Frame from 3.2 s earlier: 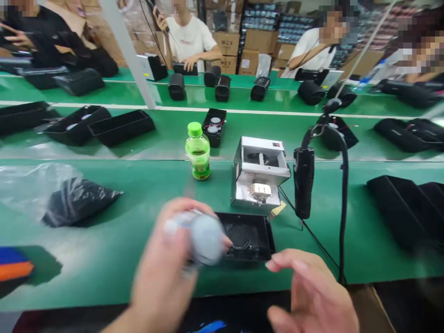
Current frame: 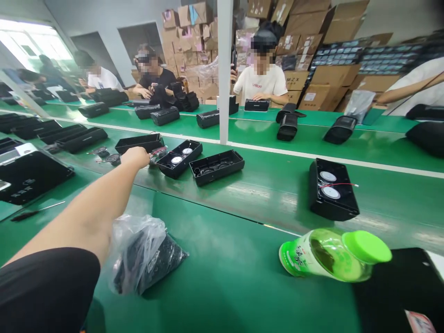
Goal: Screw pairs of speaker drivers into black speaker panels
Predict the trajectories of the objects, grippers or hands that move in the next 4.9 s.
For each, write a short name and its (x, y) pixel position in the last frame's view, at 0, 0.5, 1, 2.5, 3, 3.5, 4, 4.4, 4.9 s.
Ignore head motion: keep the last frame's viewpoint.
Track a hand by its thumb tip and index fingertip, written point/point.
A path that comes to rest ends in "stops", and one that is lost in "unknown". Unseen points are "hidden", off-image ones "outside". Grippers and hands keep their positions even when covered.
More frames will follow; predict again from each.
round speaker driver with red wire: (154, 155) (185, 233) hidden hidden hidden hidden outside outside outside

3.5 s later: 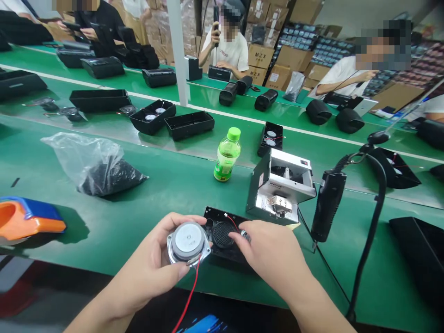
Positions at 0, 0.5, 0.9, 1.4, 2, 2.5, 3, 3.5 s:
round speaker driver with red wire: (189, 243) (229, 234) (226, 235) (225, 238) (226, 237) stops
left hand: (193, 266)/(195, 228) (226, 251)/(231, 229) (218, 245)/(225, 234) (216, 249)/(224, 235) (215, 249)/(225, 239) (217, 249)/(228, 235) (219, 245)/(230, 233) (217, 241)/(229, 227)
right hand: (236, 231)/(244, 236) (256, 242)/(251, 246) (256, 250)/(247, 241) (262, 252)/(248, 239) (259, 251)/(248, 239) (260, 249)/(251, 241) (259, 251)/(250, 241) (261, 248)/(258, 240)

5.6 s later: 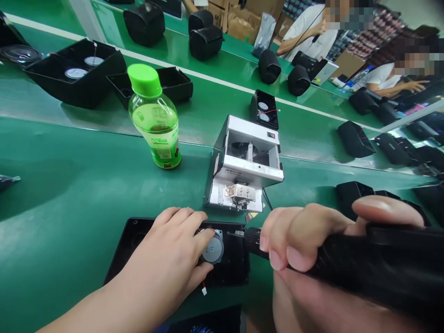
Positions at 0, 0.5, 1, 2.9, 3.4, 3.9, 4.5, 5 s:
black electric screwdriver: hidden hidden hidden hidden outside outside outside (338, 332)
left hand: (205, 258)/(210, 241) (206, 258)/(208, 244) (207, 259)/(208, 244) (214, 257)/(216, 228) (219, 256)/(220, 262) (215, 262)/(218, 276) (205, 253)/(216, 239) (209, 255)/(212, 236)

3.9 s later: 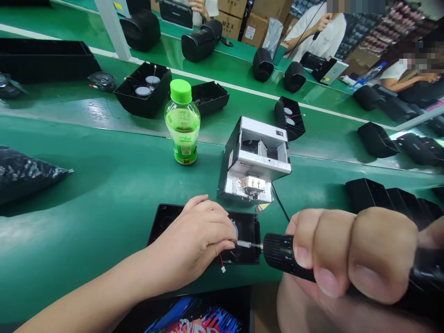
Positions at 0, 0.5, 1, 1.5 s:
black electric screwdriver: (361, 266) (362, 289) (330, 274) (312, 266)
left hand: (232, 238)/(235, 250) (221, 235)/(231, 225) (224, 239)/(226, 222) (225, 239)/(227, 222)

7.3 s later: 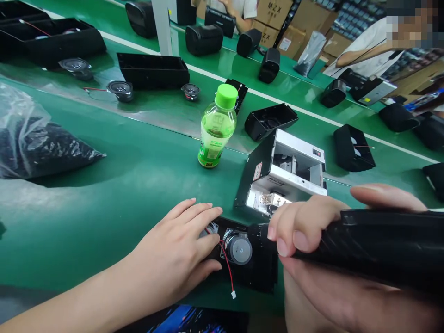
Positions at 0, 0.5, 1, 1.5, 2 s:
black electric screwdriver: hidden hidden (328, 231) (347, 232) hidden
left hand: (220, 257)/(218, 245) (218, 245)/(215, 245) (214, 238)/(216, 242) (211, 238)/(216, 240) (208, 241)/(220, 233)

